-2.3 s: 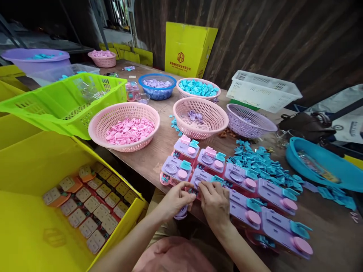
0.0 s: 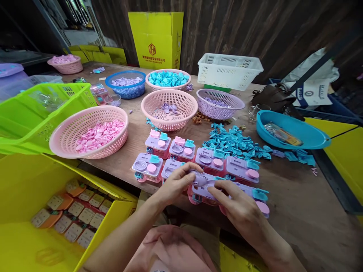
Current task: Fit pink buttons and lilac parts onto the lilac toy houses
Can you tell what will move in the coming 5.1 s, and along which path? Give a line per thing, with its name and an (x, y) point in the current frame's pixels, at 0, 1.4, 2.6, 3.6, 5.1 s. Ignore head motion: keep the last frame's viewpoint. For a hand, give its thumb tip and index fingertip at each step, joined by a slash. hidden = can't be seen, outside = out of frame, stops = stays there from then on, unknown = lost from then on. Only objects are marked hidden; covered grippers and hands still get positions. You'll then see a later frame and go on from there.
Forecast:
handful of lilac plastic parts: hidden hidden (220, 221) (229, 215) hidden
round lilac plastic part: (200, 180) (194, 181) (204, 189) (204, 189) hidden
round lilac plastic part: hidden hidden hidden (233, 197) (241, 202)
left hand: (199, 174)/(202, 174) (195, 182)/(197, 185) (236, 209)/(231, 197) (236, 198)/(235, 192) (209, 186)/(207, 175)
right hand: (222, 194)/(206, 191) (211, 191)/(204, 191) (253, 203)/(249, 202) (245, 208)/(233, 201) (239, 172)/(238, 179)

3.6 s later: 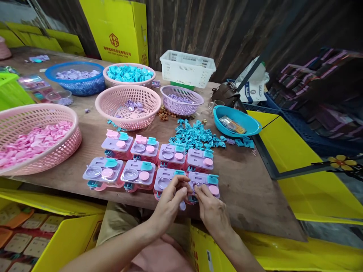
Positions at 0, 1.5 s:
left hand: (188, 187)/(189, 182) (164, 181)/(164, 171)
right hand: (201, 194)/(192, 189) (198, 162)/(198, 169)

